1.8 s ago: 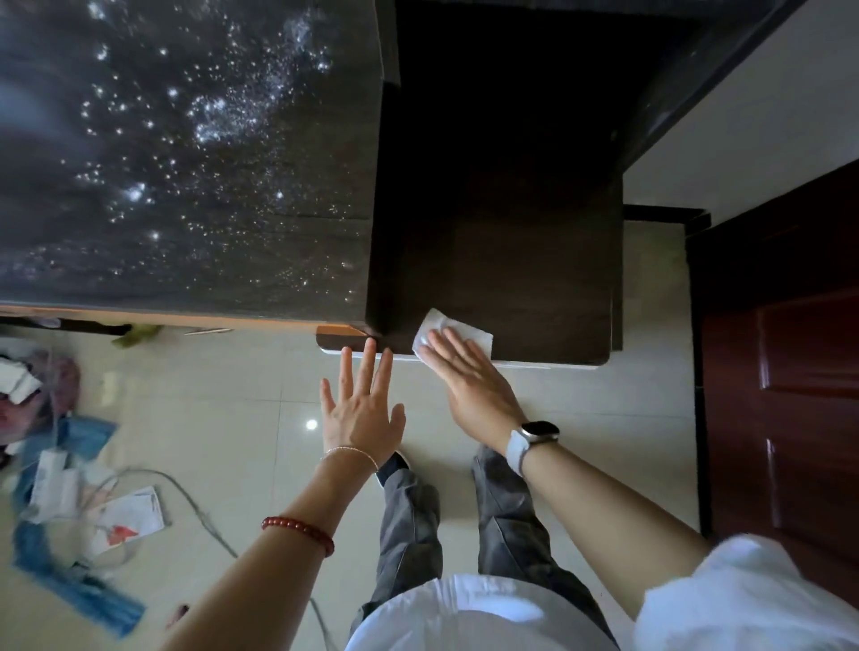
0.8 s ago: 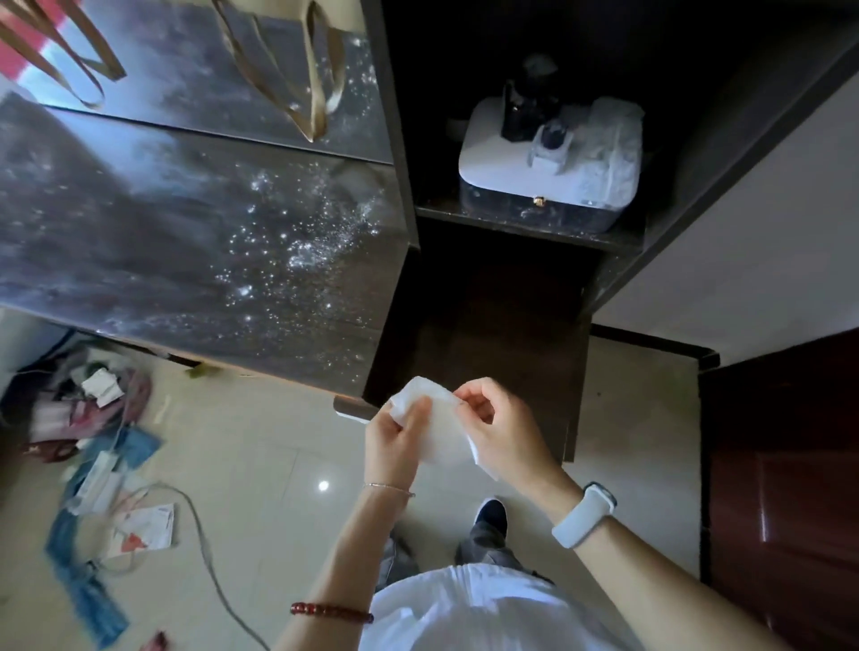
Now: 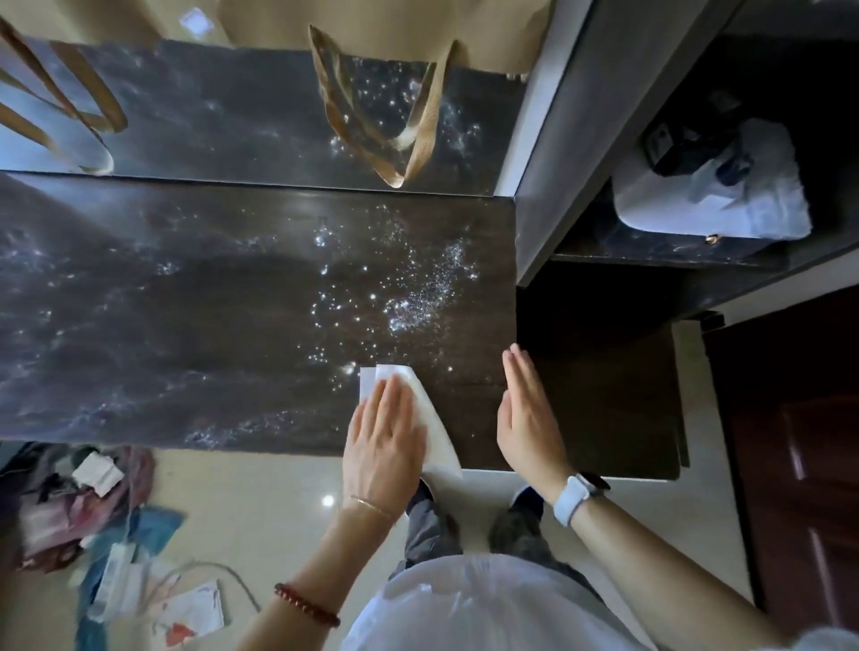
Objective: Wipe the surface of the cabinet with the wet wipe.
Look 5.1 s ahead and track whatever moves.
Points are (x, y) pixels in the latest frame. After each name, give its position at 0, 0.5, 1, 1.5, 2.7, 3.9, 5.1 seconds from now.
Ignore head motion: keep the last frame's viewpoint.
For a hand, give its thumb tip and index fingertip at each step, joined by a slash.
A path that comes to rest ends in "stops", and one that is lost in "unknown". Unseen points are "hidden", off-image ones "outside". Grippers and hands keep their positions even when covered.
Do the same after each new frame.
white wet wipe: (405, 413) (438, 281) (458, 335) (491, 385) (430, 324) (481, 282) (464, 225)
left hand: (416, 420)/(402, 396) (454, 295)/(437, 251) (473, 352)/(460, 310) (499, 412)/(495, 368) (440, 357)/(455, 321) (494, 310)/(510, 271) (454, 234)/(456, 227)
right hand: (504, 392)/(503, 352) (516, 371)/(507, 332) (525, 368)/(510, 330) (538, 365)/(515, 321) (485, 354)/(509, 327) stops

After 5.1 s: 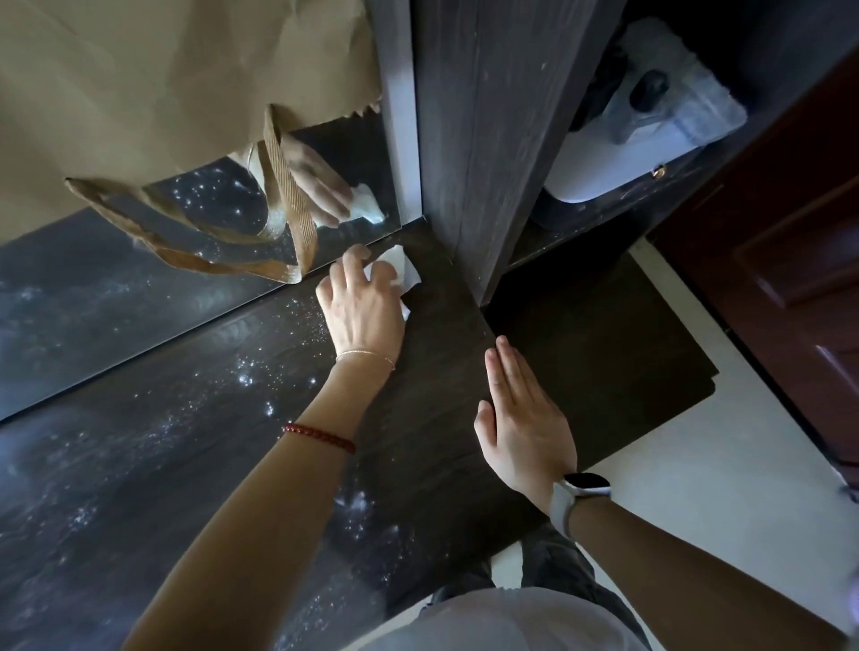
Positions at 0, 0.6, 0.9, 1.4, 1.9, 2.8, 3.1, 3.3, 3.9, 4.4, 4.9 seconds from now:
white wet wipe: (391, 275) (374, 258) (378, 254) (458, 319) (419, 454) (356, 323) (355, 312) (353, 297) (409, 260) (321, 294) (422, 516)
left hand: (386, 291)/(383, 280) (397, 280)/(381, 245) (397, 280)/(386, 250) (457, 359)/(473, 333) (431, 498)/(433, 458) (383, 351)/(366, 311) (387, 334)/(366, 305) (385, 318)/(366, 289) (419, 275)/(405, 242) (345, 316)/(308, 290) (442, 565)/(412, 503)
right hand: (483, 398)/(492, 351) (483, 399)/(492, 352) (483, 398)/(492, 351) (519, 377)/(523, 342) (508, 412)/(496, 366) (466, 404)/(473, 349) stops

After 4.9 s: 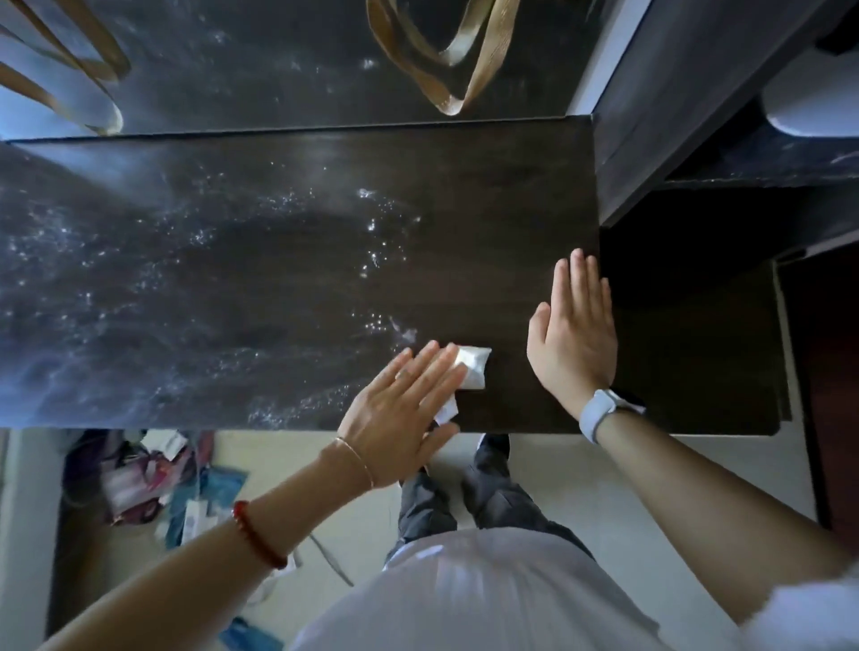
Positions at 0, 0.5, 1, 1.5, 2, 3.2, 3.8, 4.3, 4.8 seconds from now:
white wet wipe: (456, 373) (486, 410) (333, 379) (168, 377) (169, 337) (279, 229) (411, 204) (381, 194) (366, 176)
left hand: (457, 415)/(451, 362) (486, 457)/(481, 404) (357, 421)/(325, 377) (207, 405)/(166, 377) (198, 371)/(167, 345) (289, 249)/(273, 246) (413, 240)/(402, 225) (385, 228)/(370, 191) (377, 217)/(365, 187)
right hand: (547, 303)/(567, 263) (540, 339)/(561, 296) (509, 353)/(541, 314) (466, 362)/(508, 324) (465, 363)/(503, 324) (525, 281)/(532, 242) stops

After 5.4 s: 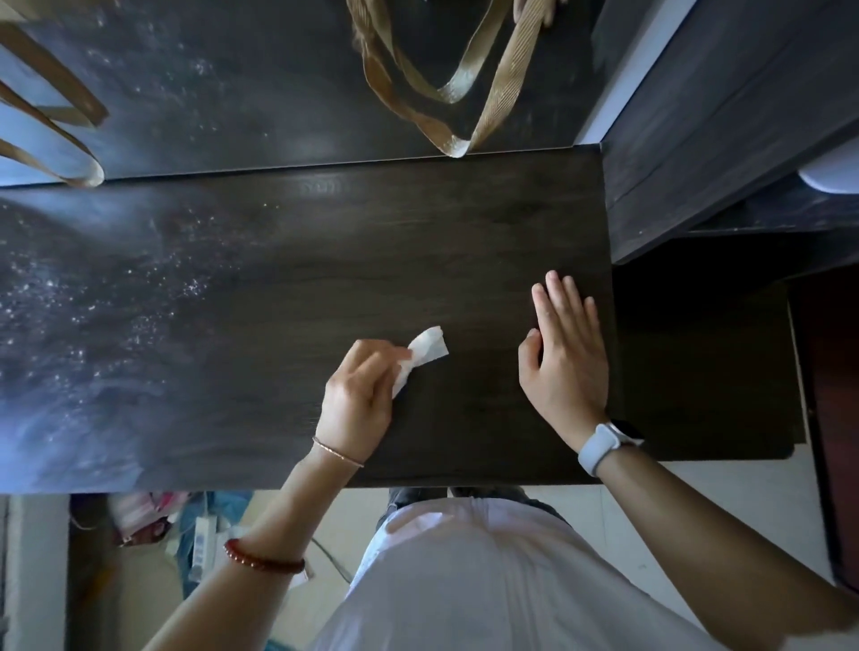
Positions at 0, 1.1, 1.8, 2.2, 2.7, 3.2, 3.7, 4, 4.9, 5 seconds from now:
white wet wipe: (417, 353) (508, 395) (445, 379) (551, 387) (508, 275) (570, 449) (251, 421) (162, 444) outside outside
left hand: (392, 356)/(408, 350) (486, 439)/(514, 398) (442, 434)/(454, 385) (535, 442)/(548, 389) (525, 324)/(518, 271) (540, 502)/(562, 457) (268, 473)/(262, 410) (192, 495)/(187, 422) outside outside
right hand: (538, 326)/(540, 284) (574, 327)/(565, 287) (589, 343)/(577, 296) (583, 453)/(591, 400) (573, 453)/(599, 400) (642, 494)/(654, 454) (442, 454)/(480, 411) (301, 456)/(337, 405) (160, 440)/(203, 396) (157, 440)/(202, 396)

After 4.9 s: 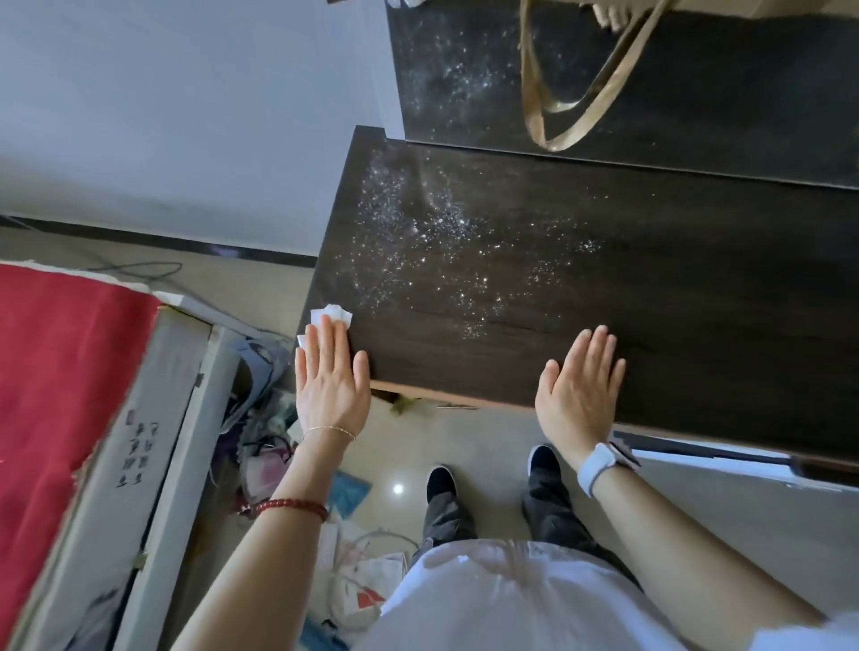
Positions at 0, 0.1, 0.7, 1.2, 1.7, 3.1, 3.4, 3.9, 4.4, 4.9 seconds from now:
white wet wipe: (326, 323) (315, 317) (518, 326) (402, 268) (372, 266) (644, 253) (515, 203) (678, 229) (765, 224) (721, 265)
left hand: (356, 351)/(331, 316) (342, 343)/(318, 309) (534, 358)/(519, 318) (434, 295)/(402, 264) (397, 292)/(375, 262) (662, 285)/(641, 251) (532, 238)/(517, 201) (692, 265)/(677, 229) (766, 254)/(769, 222) (697, 276)/(693, 260)
right hand: (553, 365)/(588, 337) (554, 364)/(588, 336) (588, 374)/(604, 336) (586, 372)/(601, 341) (631, 367)/(653, 342) (682, 343)/(672, 312) (702, 337)/(686, 302) (743, 345)/(755, 300) (795, 325)/(790, 292) (762, 263)/(760, 247)

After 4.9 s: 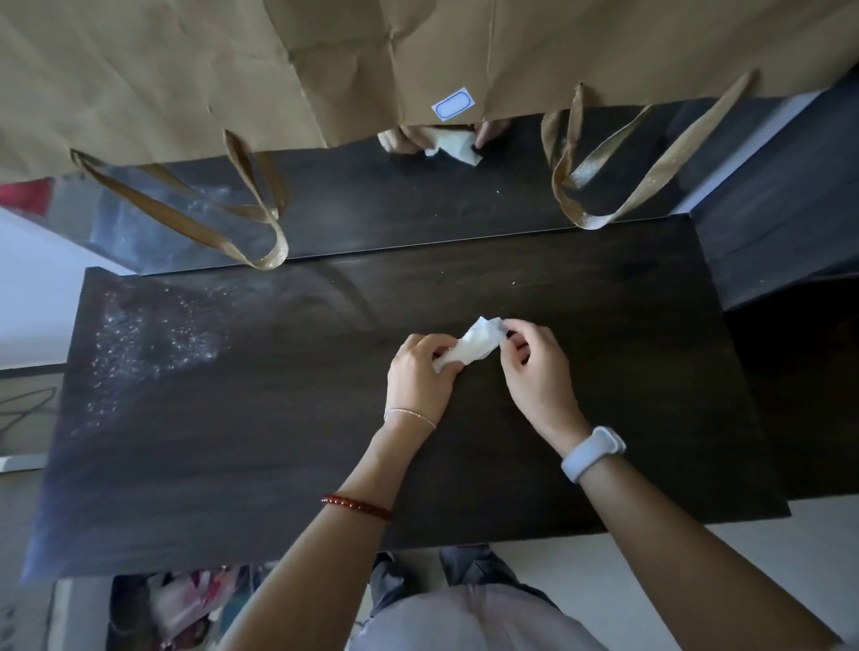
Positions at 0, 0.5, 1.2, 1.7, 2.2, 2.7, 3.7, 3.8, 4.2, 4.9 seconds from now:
white wet wipe: (472, 344) (464, 370) (438, 379) (504, 374) (540, 321) (495, 254) (393, 311) (306, 363) (320, 479) (299, 405)
left hand: (455, 359)/(450, 341) (452, 378)/(455, 380) (409, 360)/(411, 357) (459, 442)/(462, 416) (369, 385)/(335, 350) (345, 393)/(335, 355) (208, 502)/(218, 460) (189, 509)/(199, 465) (77, 559)/(88, 504) (57, 472)/(47, 451)
right hand: (503, 338)/(503, 319) (486, 345)/(470, 332) (459, 386)/(454, 372) (517, 363)/(512, 345) (523, 353)/(518, 320) (478, 276)/(478, 247) (365, 329)/(385, 302) (280, 403)/(295, 363) (281, 509)/(306, 463) (281, 435)/(285, 388)

